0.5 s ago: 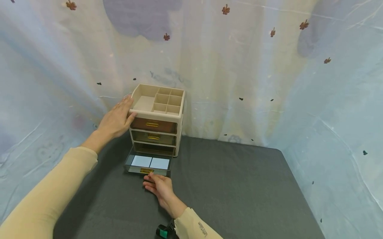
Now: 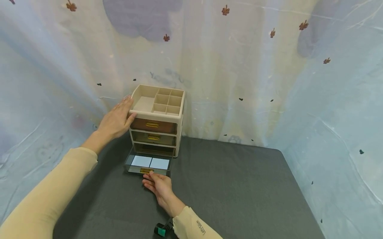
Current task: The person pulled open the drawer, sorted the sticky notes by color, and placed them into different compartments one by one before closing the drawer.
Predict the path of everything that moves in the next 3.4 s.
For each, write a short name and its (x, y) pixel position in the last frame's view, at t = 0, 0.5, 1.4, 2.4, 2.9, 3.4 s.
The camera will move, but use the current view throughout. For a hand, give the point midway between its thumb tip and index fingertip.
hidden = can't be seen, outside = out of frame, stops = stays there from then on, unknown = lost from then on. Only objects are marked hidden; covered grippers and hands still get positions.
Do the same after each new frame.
translucent gray-blue drawer with gold handle: (148, 165) (149, 162) (151, 156) (153, 152) stops
right hand: (145, 173) (145, 169) (148, 162) (151, 154) (153, 151) (153, 150)

